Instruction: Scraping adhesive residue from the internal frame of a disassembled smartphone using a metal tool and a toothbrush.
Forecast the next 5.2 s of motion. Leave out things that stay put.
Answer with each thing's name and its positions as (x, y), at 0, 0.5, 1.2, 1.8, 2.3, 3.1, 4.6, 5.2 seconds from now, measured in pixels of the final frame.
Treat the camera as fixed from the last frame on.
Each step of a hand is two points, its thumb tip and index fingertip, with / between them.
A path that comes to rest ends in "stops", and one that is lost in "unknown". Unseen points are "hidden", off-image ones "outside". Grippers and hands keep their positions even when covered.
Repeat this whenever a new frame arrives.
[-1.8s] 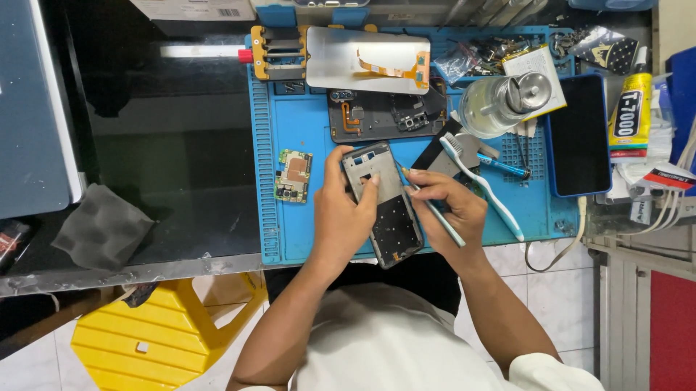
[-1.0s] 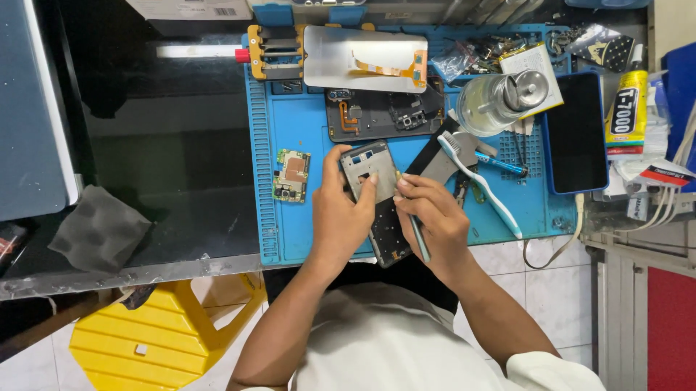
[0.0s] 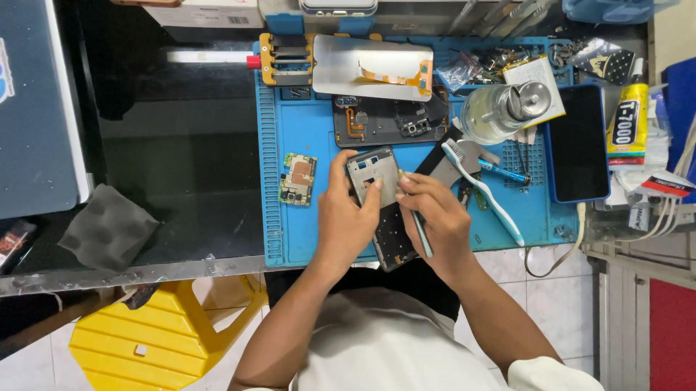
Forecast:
metal scraping knife: (415, 216) (422, 233) (419, 222) (430, 250) (432, 231) (422, 233) (431, 241) (438, 258)
right hand: (398, 191)/(395, 199) (402, 209)/(402, 217) (399, 199)/(400, 207) (409, 227)/(409, 234) (405, 210)/(409, 218) (404, 206)/(402, 216) (408, 217)/(408, 224) (413, 234)/(416, 242)

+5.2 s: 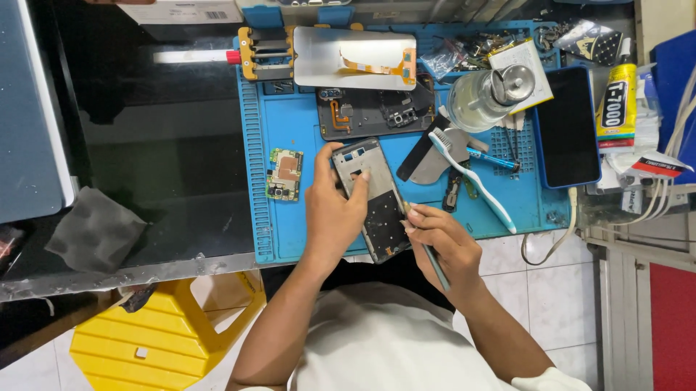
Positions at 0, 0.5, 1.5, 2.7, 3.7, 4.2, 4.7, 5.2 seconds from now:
metal scraping knife: (427, 248) (435, 262) (438, 250) (434, 249) (435, 261) (440, 251) (438, 250) (431, 258)
right hand: (403, 225)/(404, 233) (409, 236)/(411, 244) (413, 225)/(418, 236) (410, 222)/(412, 235) (409, 234)/(413, 244) (412, 224)/(414, 234) (410, 224)/(415, 235) (409, 229)/(411, 242)

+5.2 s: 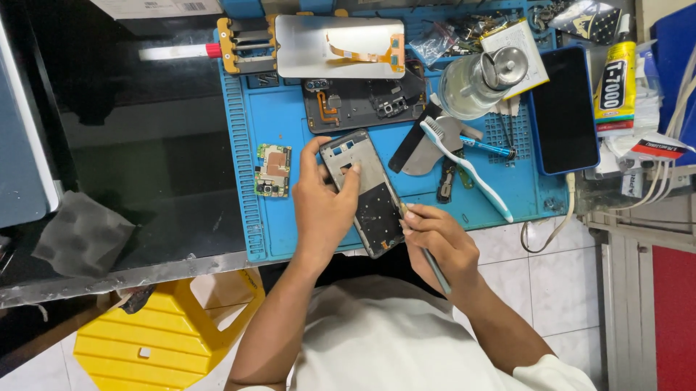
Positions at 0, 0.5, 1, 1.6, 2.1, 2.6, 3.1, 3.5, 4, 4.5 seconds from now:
metal scraping knife: (425, 251) (428, 240) (428, 241) (425, 241) (432, 254) (433, 257) (439, 266) (439, 270) (445, 279) (446, 271)
right hand: (402, 223)/(404, 235) (400, 216)/(403, 226) (398, 216)/(404, 227) (399, 215)/(402, 226) (405, 228)/(406, 236) (407, 231)/(409, 242) (410, 239)/(414, 251) (410, 243)/(412, 255) (418, 252)/(421, 262) (418, 246)/(423, 258)

